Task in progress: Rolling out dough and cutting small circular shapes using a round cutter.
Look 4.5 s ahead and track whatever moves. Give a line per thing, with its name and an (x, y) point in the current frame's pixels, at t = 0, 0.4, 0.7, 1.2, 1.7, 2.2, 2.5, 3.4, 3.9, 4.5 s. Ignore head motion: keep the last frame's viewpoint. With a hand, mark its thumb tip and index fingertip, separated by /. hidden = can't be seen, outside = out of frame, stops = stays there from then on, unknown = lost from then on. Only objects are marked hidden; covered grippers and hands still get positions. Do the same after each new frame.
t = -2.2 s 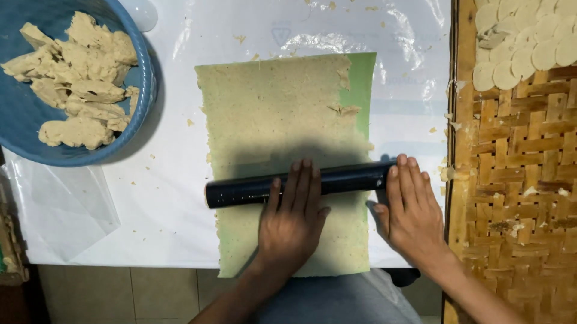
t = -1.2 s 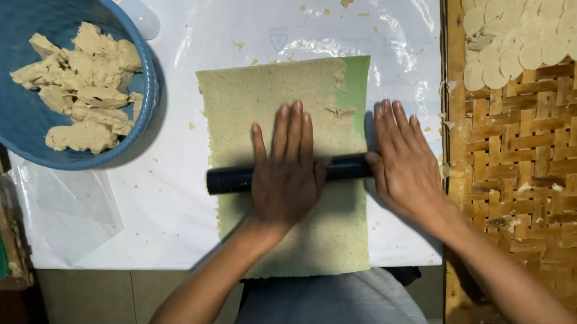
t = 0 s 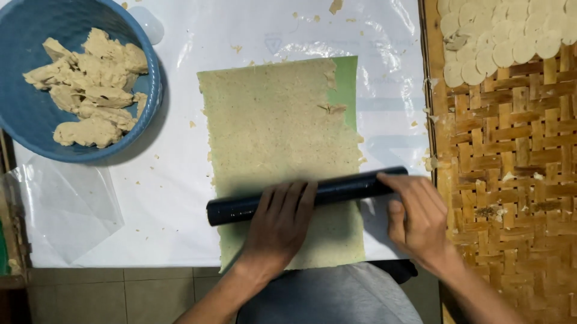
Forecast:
black rolling pin: (308, 195) (304, 155) (316, 172) (338, 212) (264, 152) (232, 168) (231, 169) (238, 165) (240, 170) (283, 158)
left hand: (307, 208)/(312, 181) (323, 166)/(294, 133) (321, 186)/(295, 147) (340, 234)/(328, 202) (267, 212)/(249, 182) (244, 210)/(230, 187) (242, 211)/(227, 188) (247, 211)/(234, 184) (249, 211)/(235, 186) (276, 198)/(257, 169)
right hand: (391, 200)/(382, 180) (312, 109)/(320, 65) (341, 165)/(341, 118) (393, 240)/(387, 211) (366, 194)/(369, 161) (363, 181)/(369, 145) (382, 177)/(388, 149) (376, 205)/(383, 178) (365, 136)/(364, 134) (350, 128)/(350, 115)

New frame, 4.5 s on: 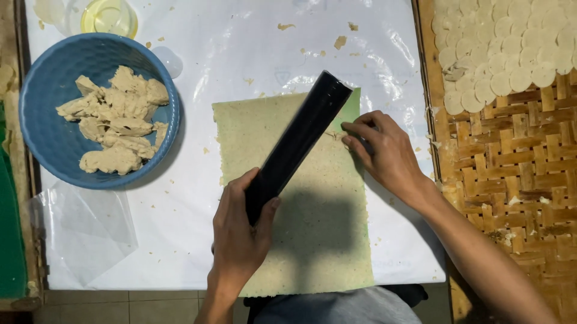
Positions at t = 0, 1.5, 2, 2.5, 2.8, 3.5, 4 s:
black rolling pin: (281, 162) (295, 142) (293, 132) (298, 120) (293, 124) (313, 127) (337, 171)
left hand: (275, 200)/(258, 171) (294, 146)/(308, 126) (312, 139)/(299, 98) (319, 129)/(300, 93) (316, 131)/(303, 96) (323, 152)/(308, 116) (346, 205)/(332, 168)
right hand: (345, 140)/(346, 129) (360, 133)/(359, 104) (352, 120)/(360, 85) (366, 67)/(383, 39) (360, 66)/(376, 38) (337, 110)/(338, 68) (387, 186)/(386, 160)

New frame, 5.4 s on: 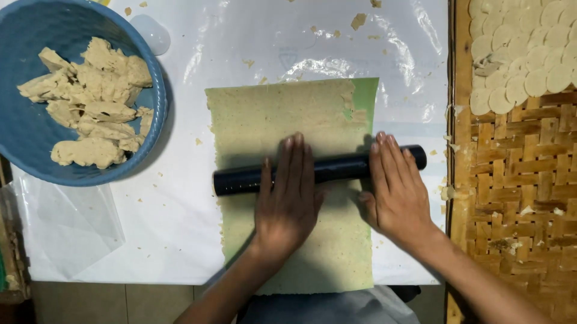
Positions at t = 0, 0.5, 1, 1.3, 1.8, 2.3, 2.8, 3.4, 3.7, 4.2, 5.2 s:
black rolling pin: (320, 170) (306, 134) (328, 197) (331, 208) (240, 173) (242, 171) (249, 171) (247, 168) (240, 167) (244, 177) (310, 152)
left hand: (328, 188)/(307, 148) (319, 97)/(286, 49) (336, 245)/(324, 214) (335, 218)/(324, 191) (259, 229)/(239, 206) (263, 227)/(243, 205) (265, 227)/(247, 206) (264, 225)/(246, 205) (259, 226)/(244, 205) (260, 234)/(244, 214) (314, 162)/(309, 132)
right hand: (360, 188)/(375, 145) (354, 97)/(375, 43) (384, 249)/(384, 209) (396, 221)/(387, 209) (380, 186)/(393, 150) (398, 175)/(402, 146) (405, 206)/(397, 170) (387, 205)/(386, 175) (394, 174)/(393, 171) (367, 124)/(369, 120) (410, 138)/(411, 114)

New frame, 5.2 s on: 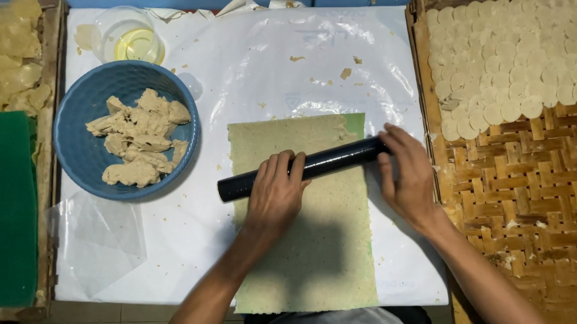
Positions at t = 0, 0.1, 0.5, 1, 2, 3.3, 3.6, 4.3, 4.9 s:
black rolling pin: (304, 167) (303, 160) (294, 134) (295, 136) (293, 95) (299, 86) (304, 86) (292, 82) (291, 79)
left hand: (309, 179)/(303, 152) (306, 170)/(301, 143) (303, 113)/(287, 87) (311, 120)/(288, 92) (292, 60)/(282, 80) (290, 52)/(284, 68) (295, 54)/(289, 65) (283, 47)/(284, 65) (282, 46)/(281, 65)
right hand: (382, 152)/(380, 134) (360, 159)/(357, 132) (345, 117)/(346, 84) (348, 124)/(352, 89) (363, 101)/(366, 86) (374, 162)/(352, 126) (257, 153)/(243, 139) (175, 132)/(184, 124) (170, 149)/(170, 138)

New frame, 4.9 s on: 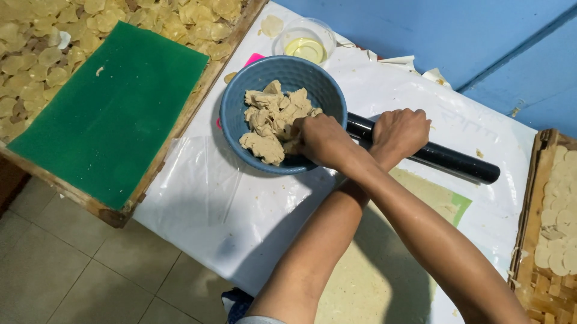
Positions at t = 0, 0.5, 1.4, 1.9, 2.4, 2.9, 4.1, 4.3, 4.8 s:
black rolling pin: (418, 148) (420, 158) (421, 162) (415, 161) (429, 189) (411, 216) (413, 215) (410, 217) (423, 229)
small lump of dough: (296, 137) (338, 121) (507, 217) (504, 212) stops
left hand: (430, 122)/(415, 135) (428, 132)/(417, 137) (443, 150)/(416, 154) (427, 182)/(415, 158) (446, 210)/(449, 182) (423, 232)/(435, 208) (428, 226)/(431, 200) (441, 235)/(423, 200) (420, 258)/(426, 216)
right hand: (295, 150)/(297, 141) (351, 124)/(354, 122) (506, 233)/(510, 229) (446, 244)/(448, 243) (488, 275)/(482, 261) (469, 225)/(480, 201) (486, 182)/(497, 159) (457, 187)/(468, 163) (460, 237)/(469, 203)

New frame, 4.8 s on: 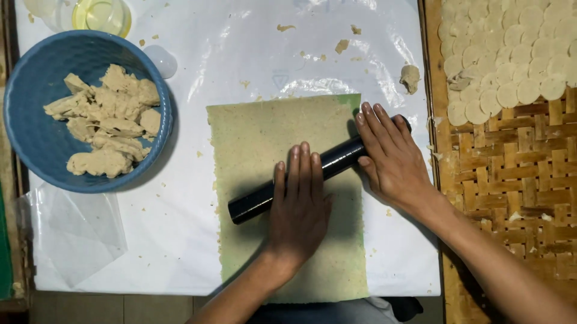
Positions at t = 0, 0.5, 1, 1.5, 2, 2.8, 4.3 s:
black rolling pin: (320, 168) (339, 212) (305, 190) (297, 188) (290, 188) (279, 186) (302, 131)
left hand: (334, 194)/(316, 154) (360, 245)/(342, 213) (308, 238)/(284, 208) (297, 242)/(277, 211) (293, 240)/(272, 210) (287, 242)/(264, 212) (328, 130)/(308, 92)
right hand: (357, 158)/(355, 114) (401, 227)/(394, 189) (369, 203)/(374, 167) (380, 197)/(389, 164) (380, 211)/(387, 179) (353, 136)/(356, 134) (345, 132)/(355, 98)

